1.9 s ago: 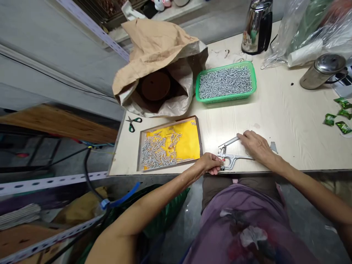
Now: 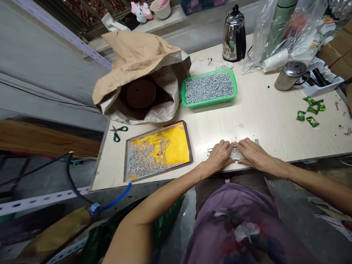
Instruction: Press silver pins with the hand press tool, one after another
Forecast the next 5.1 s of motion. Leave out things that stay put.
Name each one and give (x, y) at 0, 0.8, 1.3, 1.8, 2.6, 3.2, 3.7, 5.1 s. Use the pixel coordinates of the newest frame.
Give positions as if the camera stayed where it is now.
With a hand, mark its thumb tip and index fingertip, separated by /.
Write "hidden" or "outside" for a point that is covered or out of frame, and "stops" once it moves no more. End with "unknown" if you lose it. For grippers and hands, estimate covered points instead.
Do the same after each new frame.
silver hand press tool: (234, 153) (229, 147) (218, 150) (218, 144) (212, 150) (212, 150) (216, 149) (218, 150)
left hand: (233, 159)/(234, 145) (232, 150)/(229, 139) (244, 166)/(239, 149) (246, 167)/(239, 148) (175, 126)/(178, 128) (174, 130)/(178, 131) (213, 158)/(211, 162) (211, 164)/(212, 166)
right hand: (239, 159)/(233, 147) (233, 148)/(227, 136) (221, 130)/(222, 129) (206, 160)/(207, 162) (215, 104)/(213, 102) (224, 141)/(220, 141) (229, 152)/(228, 155) (231, 152)/(229, 156)

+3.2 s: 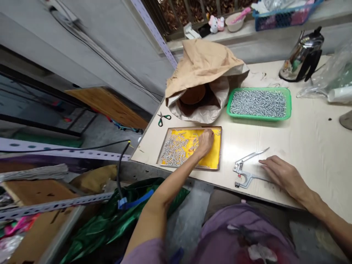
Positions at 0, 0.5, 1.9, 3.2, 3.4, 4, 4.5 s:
left hand: (211, 135)/(214, 136) (241, 177)/(238, 180) (236, 182)/(238, 184) (238, 186)/(238, 188) (239, 184)/(239, 187) (236, 183)/(237, 185) (232, 183)/(233, 185)
right hand: (265, 167)/(258, 163) (261, 178)/(258, 180) (263, 179)/(259, 182) (260, 152)/(257, 155) (261, 152)/(258, 155) (265, 181)/(260, 181) (270, 187)/(256, 181)

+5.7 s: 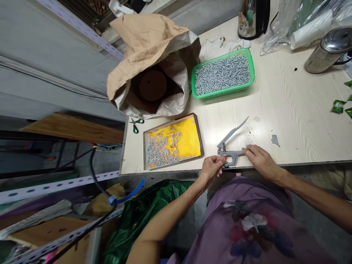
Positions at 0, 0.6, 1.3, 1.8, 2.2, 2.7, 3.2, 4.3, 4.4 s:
silver hand press tool: (231, 147) (233, 147) (233, 149) (236, 149) (243, 149) (244, 151) (231, 149) (235, 137) (237, 138)
left hand: (227, 159)/(225, 162) (227, 161)/(226, 164) (228, 160)/(226, 163) (235, 158)/(233, 148) (244, 156)/(243, 138) (245, 153)/(240, 149) (257, 175)/(254, 154) (242, 150)/(246, 145) (246, 153)/(252, 149)
right hand: (249, 153)/(240, 151) (242, 152)/(237, 132) (242, 154)/(237, 133) (244, 152)/(243, 142) (249, 154)/(247, 142) (250, 151)/(248, 154) (241, 135)/(241, 135) unknown

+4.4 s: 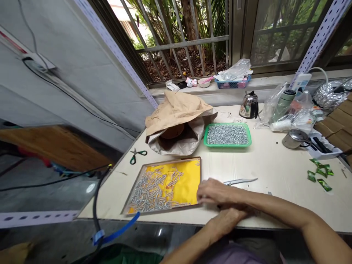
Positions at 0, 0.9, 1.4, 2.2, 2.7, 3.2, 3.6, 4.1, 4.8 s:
silver hand press tool: (235, 189) (231, 195) (232, 193) (231, 190) (229, 191) (229, 193) (229, 194) (240, 192) (233, 194)
left hand: (243, 209)/(249, 204) (179, 175)/(179, 178) (176, 176)/(178, 181) (223, 201)/(220, 205) (225, 205)/(220, 209) (225, 206)/(220, 210) (224, 205)/(219, 213) (240, 200)/(241, 183) (244, 210)/(243, 192)
right hand: (208, 188)/(204, 179) (237, 183)/(234, 180) (240, 202)/(240, 205) (244, 195)/(241, 200) (243, 196)/(240, 200) (241, 201)/(234, 173) (241, 196)/(241, 185) (244, 200)/(240, 183) (245, 190)/(242, 183)

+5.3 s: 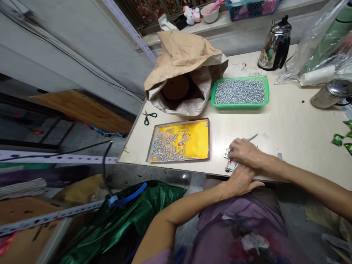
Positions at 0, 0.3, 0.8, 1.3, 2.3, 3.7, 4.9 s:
silver hand press tool: (238, 156) (238, 149) (239, 158) (237, 158) (237, 156) (246, 158) (241, 159)
left hand: (265, 186)/(263, 168) (245, 165)/(248, 159) (204, 128)/(207, 129) (204, 127)/(205, 131) (229, 165)/(229, 167) (245, 165)/(247, 155) (251, 172)/(255, 160)
right hand: (233, 157)/(233, 157) (220, 157)/(222, 162) (246, 78)/(243, 80) (243, 145)/(239, 147) (246, 163)/(246, 165) (249, 163)/(243, 144) (256, 162)/(254, 151)

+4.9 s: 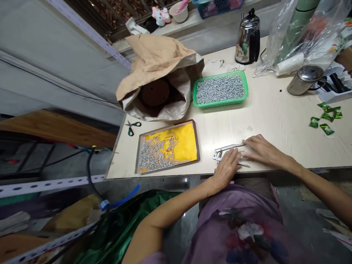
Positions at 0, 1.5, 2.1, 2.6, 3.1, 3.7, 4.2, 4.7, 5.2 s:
silver hand press tool: (228, 154) (220, 156) (221, 154) (224, 152) (224, 151) (224, 153) (225, 155) (234, 151) (236, 153)
silver pin: hidden hidden (204, 156) (217, 162) (218, 163) (219, 165) hidden hidden hidden
left hand: (240, 164)/(242, 153) (173, 143)/(177, 145) (200, 156)/(202, 155) (216, 160)/(216, 164) (220, 162)/(218, 166) (221, 166)/(219, 169) (218, 160)/(217, 162) (235, 157)/(235, 142) (238, 154)/(236, 153)
right hand: (243, 154)/(240, 143) (218, 116)/(217, 121) (232, 148)/(230, 149) (237, 153)/(238, 159) (237, 153)/(238, 159) (235, 158)/(224, 138) (235, 154)/(233, 147) (241, 155)/(237, 147) (239, 152)/(240, 154)

